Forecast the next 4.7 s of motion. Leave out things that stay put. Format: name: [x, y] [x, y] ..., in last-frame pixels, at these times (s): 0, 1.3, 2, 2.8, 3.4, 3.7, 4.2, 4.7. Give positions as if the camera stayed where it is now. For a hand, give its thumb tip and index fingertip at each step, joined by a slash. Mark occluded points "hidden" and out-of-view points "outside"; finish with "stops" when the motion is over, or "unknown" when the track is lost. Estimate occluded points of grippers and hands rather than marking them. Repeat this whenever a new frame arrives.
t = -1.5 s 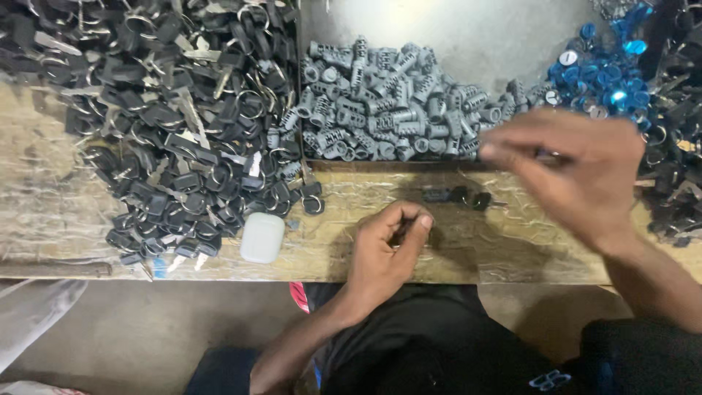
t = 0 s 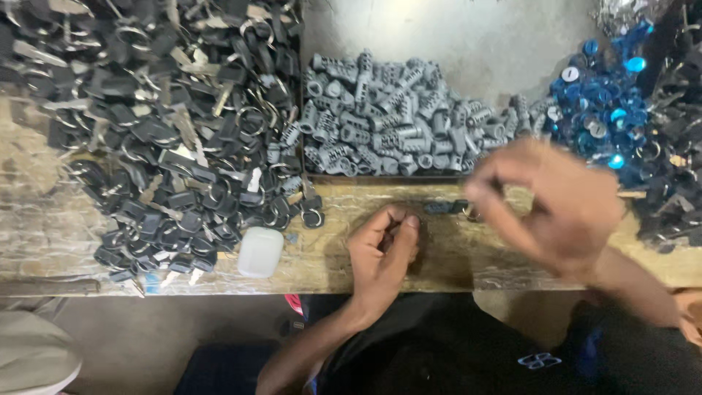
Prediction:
tiny metal lock shutter with spring: hidden [451, 261] [445, 266] [433, 249] hidden hidden hidden [446, 246]
left hand: [414, 221]/[419, 225] [446, 263]/[449, 258] [426, 264]/[434, 261] [427, 253]/[431, 248] [423, 244]/[424, 245] [424, 232]/[423, 236] [431, 237]/[440, 247] [437, 241]/[446, 252]
right hand: [456, 168]/[464, 164] [456, 258]/[462, 249] [450, 264]/[460, 267] [449, 262]/[452, 249] [529, 147]/[525, 141] [522, 78]/[533, 53] [472, 238]/[478, 226] [453, 247]/[454, 229]

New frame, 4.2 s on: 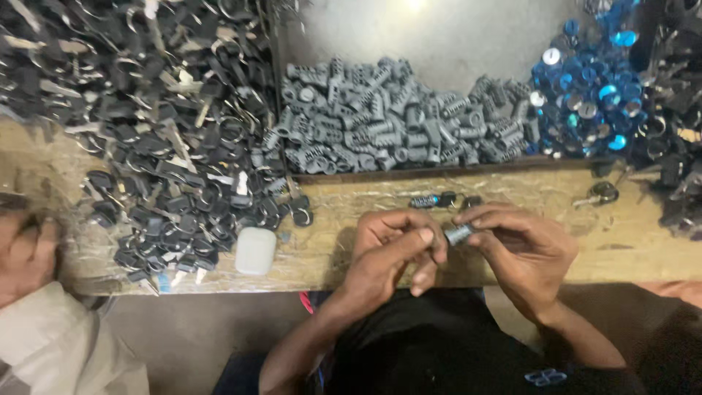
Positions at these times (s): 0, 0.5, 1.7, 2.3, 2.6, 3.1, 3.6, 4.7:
grey slotted lock cylinder: [458, 234] [449, 242] [439, 252] [400, 234] [406, 237] [407, 234] [398, 212] [452, 289]
round blue lock cap: hidden hidden hidden hidden hidden [509, 22] hidden [455, 287]
left hand: [423, 232]/[433, 242] [428, 235]/[439, 246] [430, 248]/[421, 250] [396, 230]/[397, 226] [400, 236]/[403, 231] [403, 233]/[406, 227] [395, 213]/[395, 208] [461, 290]/[466, 280]
right hand: [471, 232]/[475, 219] [451, 243]/[448, 223] [455, 254]/[439, 237] [561, 99]/[561, 95] [562, 36]/[574, 36] [509, 41]/[520, 36] [486, 30]/[509, 29] [444, 293]/[462, 287]

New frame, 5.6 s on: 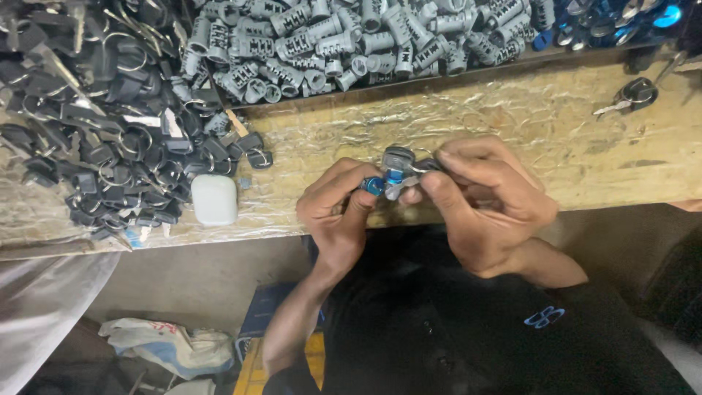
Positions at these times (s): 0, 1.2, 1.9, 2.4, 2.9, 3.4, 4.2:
tiny metal lock shutter with spring: hidden hidden hidden hidden hidden [431, 175] [415, 159]
left hand: [380, 192]/[379, 174] [393, 161]/[394, 175] [407, 159]/[419, 156] [407, 155]/[407, 150] [413, 163]/[412, 162] [419, 175]/[423, 175] [400, 156]/[404, 164]

